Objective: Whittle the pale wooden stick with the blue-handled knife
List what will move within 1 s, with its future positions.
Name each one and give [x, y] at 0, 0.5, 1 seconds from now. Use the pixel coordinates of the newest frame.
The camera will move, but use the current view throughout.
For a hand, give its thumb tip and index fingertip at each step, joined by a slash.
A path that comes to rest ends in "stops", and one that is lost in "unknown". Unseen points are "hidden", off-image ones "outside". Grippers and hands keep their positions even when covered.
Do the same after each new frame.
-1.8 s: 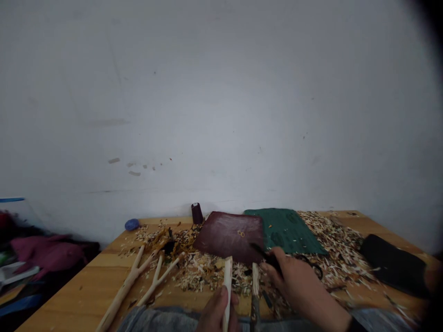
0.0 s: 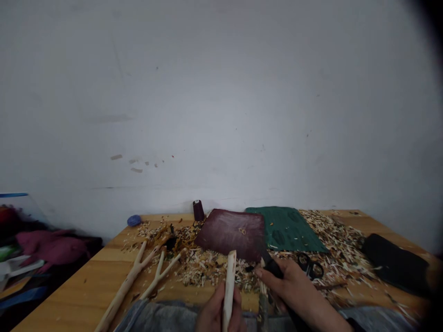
dark-handled knife: [270, 264] [270, 262] [253, 270]
left hand: [225, 282]/[239, 299] [255, 313]/[265, 317] unknown
right hand: [254, 269]/[264, 283] [255, 265]/[260, 276] [255, 279]/[245, 271]

